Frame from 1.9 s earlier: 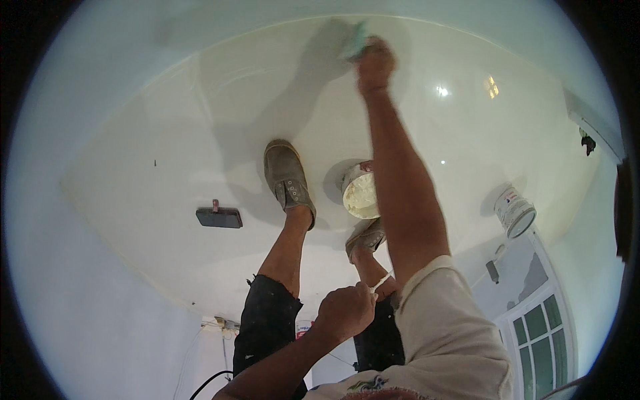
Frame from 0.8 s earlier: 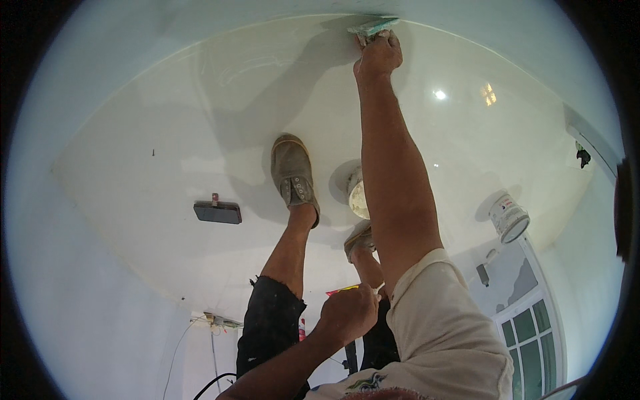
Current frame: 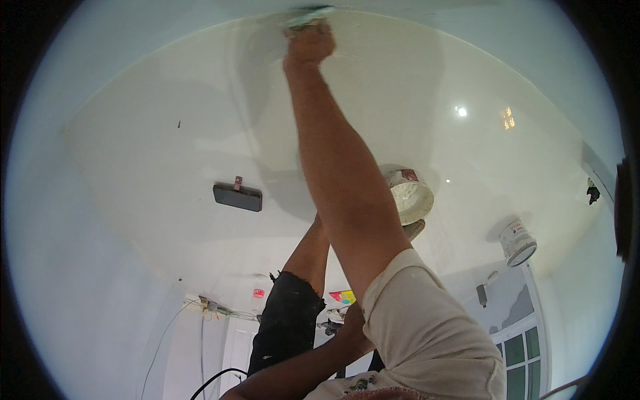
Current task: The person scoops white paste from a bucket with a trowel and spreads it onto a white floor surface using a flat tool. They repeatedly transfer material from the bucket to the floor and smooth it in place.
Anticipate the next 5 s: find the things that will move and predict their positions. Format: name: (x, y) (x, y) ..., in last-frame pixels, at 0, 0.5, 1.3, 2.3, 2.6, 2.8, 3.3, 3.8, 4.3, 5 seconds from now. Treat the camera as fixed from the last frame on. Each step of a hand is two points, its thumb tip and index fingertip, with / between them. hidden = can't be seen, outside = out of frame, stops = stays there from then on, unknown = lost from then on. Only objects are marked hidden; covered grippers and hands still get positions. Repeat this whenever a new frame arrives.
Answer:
teal rubber grout float: (308, 18) (350, 19) (400, 44) (364, 59) (386, 40) (276, 61) (360, 62) (360, 39) (299, 45) (285, 145)
left hand: (394, 319)/(394, 302) (406, 329)/(400, 313) (415, 332)/(407, 320) (419, 320)/(414, 314) (428, 328)/(420, 321) (419, 320)/(413, 313) (422, 327)/(415, 319) (426, 323)/(421, 319) (428, 316)/(422, 313) (436, 311)/(431, 302)
right hand: (316, 20)/(317, 13) (361, 20)/(354, 14) (402, 39)/(395, 33) (368, 62)/(372, 50) (384, 42)/(386, 38) (283, 57)/(281, 52) (369, 66)/(372, 58) (366, 36)/(363, 32) (302, 39)/(301, 38) (290, 144)/(287, 136)

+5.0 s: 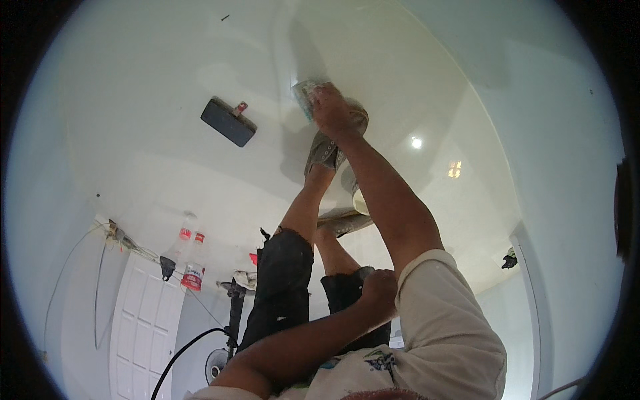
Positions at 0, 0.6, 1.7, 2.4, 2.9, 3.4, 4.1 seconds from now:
teal rubber grout float: (306, 98) (349, 80) (339, 162) (308, 74) (260, 80) (254, 92) (318, 87)
metal putty knife: hidden hidden (381, 397) (210, 219) (213, 223) (215, 225) (209, 221)
left hand: (401, 294)/(396, 286) (390, 286)/(386, 282) outside (189, 227)/(190, 221) (195, 229)/(195, 224) (200, 231)/(197, 226) (194, 224)/(191, 220)
right hand: (313, 100)/(312, 91) (360, 86)/(352, 73) (350, 169)/(352, 155) (316, 73)/(319, 72) (258, 80)/(262, 77) (256, 98)/(257, 91) (324, 93)/(322, 87)

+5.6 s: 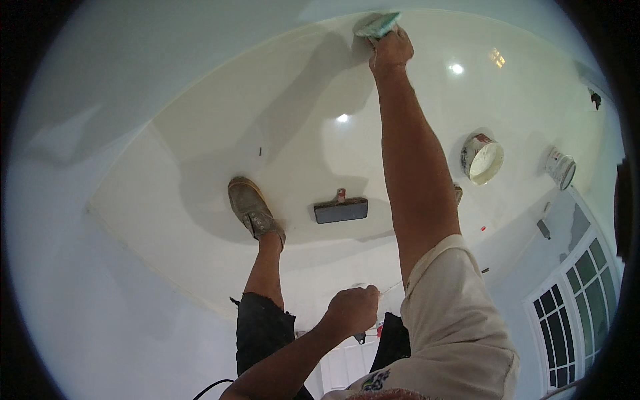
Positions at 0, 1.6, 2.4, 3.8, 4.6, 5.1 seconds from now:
teal rubber grout float: (379, 26) (302, 46) (303, 77) (509, 198) (510, 202) (502, 200)
metal putty knife: (382, 292) (374, 297) (369, 291) (487, 214) (497, 208) (498, 208)
left hand: (367, 305)/(362, 299) (369, 309)/(360, 306) (361, 305)/(357, 301) (488, 219)/(475, 228) (499, 208)/(489, 216) (501, 207)/(491, 215)
right hand: (365, 27)/(364, 24) (307, 45)/(306, 39) (310, 73)/(308, 72) (518, 201)/(515, 183) (519, 204)/(516, 190) (510, 199)/(505, 186)

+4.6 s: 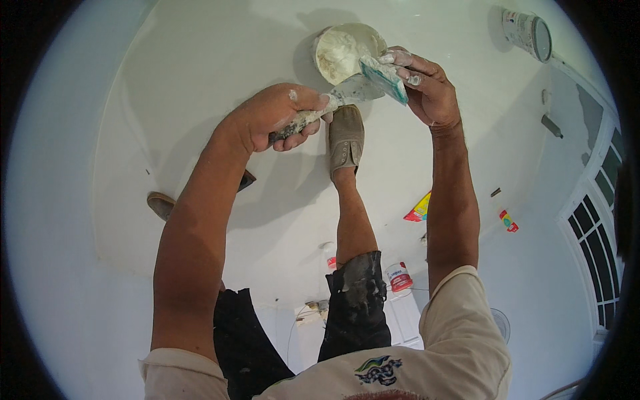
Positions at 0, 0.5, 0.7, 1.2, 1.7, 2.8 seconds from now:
teal rubber grout float: (385, 79) (387, 84) (391, 96) (375, 59) (430, 102) (110, 122)
metal putty knife: (330, 102) (322, 101) (323, 97) (313, 90) (321, 107) hidden
left hand: (329, 99)/(325, 119) (320, 96)/(319, 117) (322, 93)/(321, 114) (315, 94)/(307, 107) (313, 116)/(307, 129) (246, 288)/(244, 273)
right hand: (404, 75)/(386, 57) (400, 76)/(383, 64) (398, 84)/(387, 75) (377, 65)/(380, 56) (435, 101)/(437, 89) (113, 117)/(112, 107)

